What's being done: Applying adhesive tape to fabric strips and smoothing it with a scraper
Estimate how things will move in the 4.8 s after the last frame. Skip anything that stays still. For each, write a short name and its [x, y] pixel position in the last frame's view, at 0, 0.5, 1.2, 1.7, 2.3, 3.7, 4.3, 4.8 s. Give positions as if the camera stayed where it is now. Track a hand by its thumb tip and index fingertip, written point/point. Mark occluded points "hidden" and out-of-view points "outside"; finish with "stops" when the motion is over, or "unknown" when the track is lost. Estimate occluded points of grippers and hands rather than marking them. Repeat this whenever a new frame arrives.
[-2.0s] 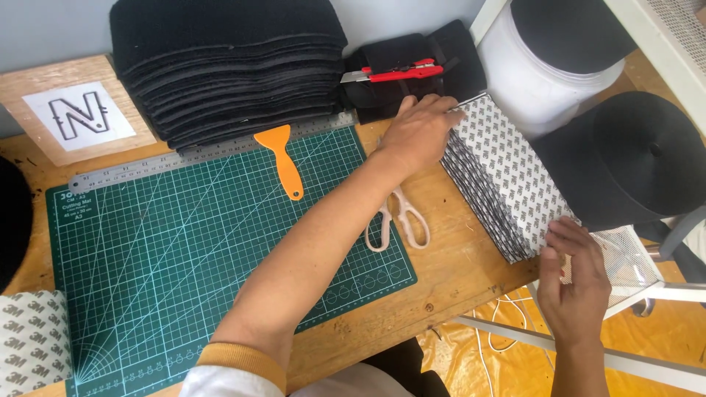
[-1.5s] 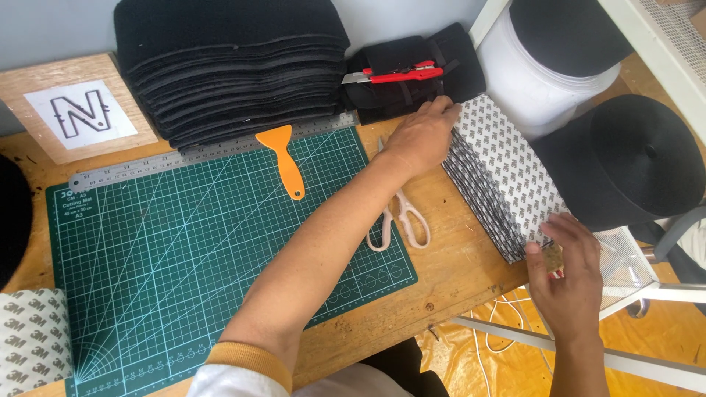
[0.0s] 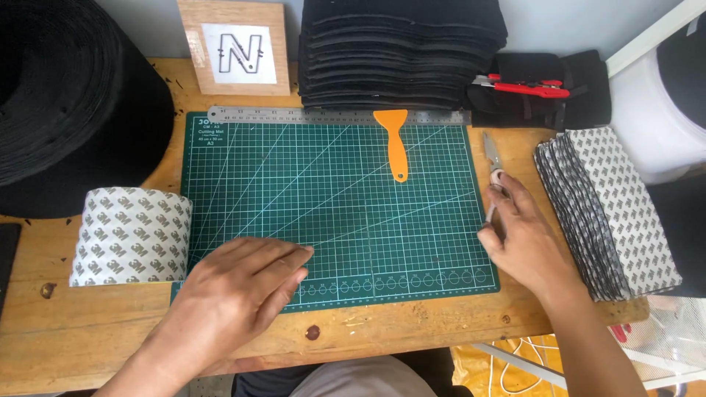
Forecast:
roll of white 3M adhesive tape: [134, 236] [134, 236] [138, 230] [137, 227] [149, 228] [139, 221] stops
left hand: [303, 279]/[310, 256] [177, 264]/[176, 230] [62, 267]/[52, 223] [8, 267]/[31, 227] [10, 269]/[40, 229] [94, 261]/[31, 237] [108, 254]/[24, 245] [64, 262]/[34, 237]
right hand: [486, 228]/[490, 189] [488, 209]/[496, 181] [267, 255]/[259, 244] [179, 239]/[187, 227] [163, 238]/[172, 241] [229, 228]/[221, 240] [278, 227]/[273, 243] [317, 227]/[315, 242]

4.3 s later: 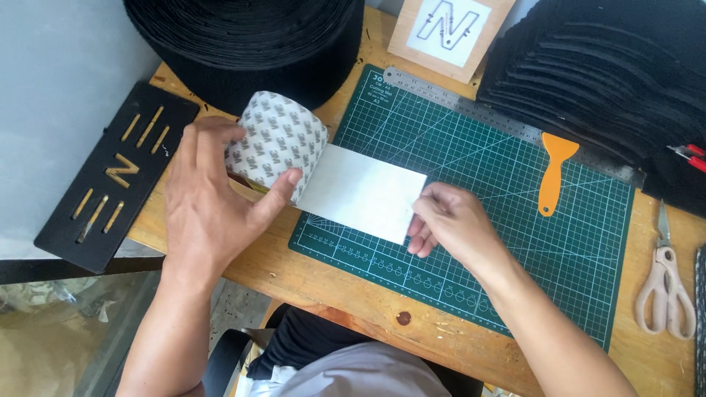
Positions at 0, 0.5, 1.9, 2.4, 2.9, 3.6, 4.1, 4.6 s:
roll of white 3M adhesive tape: [276, 147] [277, 151] [283, 157] [296, 159] [296, 162] [298, 162] [264, 160] [300, 162]
left hand: [296, 174]/[236, 136] [272, 167]/[251, 134] [295, 170]/[257, 125] [302, 168]/[272, 126] [291, 166]/[260, 133] [290, 164]/[255, 131] unknown
right hand: [421, 211]/[411, 224] [456, 227]/[448, 241] [558, 269]/[557, 289] [578, 289]/[574, 299] [584, 290]/[574, 299] [591, 290]/[583, 297] [592, 290]/[584, 299] [600, 293]/[591, 302]

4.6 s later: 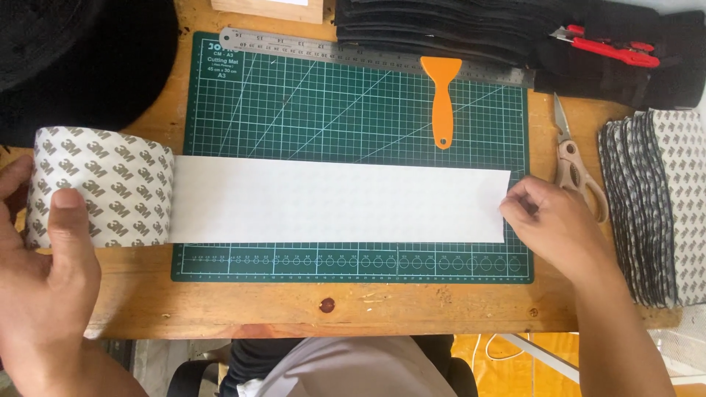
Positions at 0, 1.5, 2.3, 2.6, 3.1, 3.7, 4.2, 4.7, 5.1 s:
right hand: [512, 208]/[508, 218] [511, 211]/[519, 219] [508, 209]/[517, 218] [507, 208]/[519, 218] [508, 208]/[517, 222] [511, 210]/[522, 225] stops

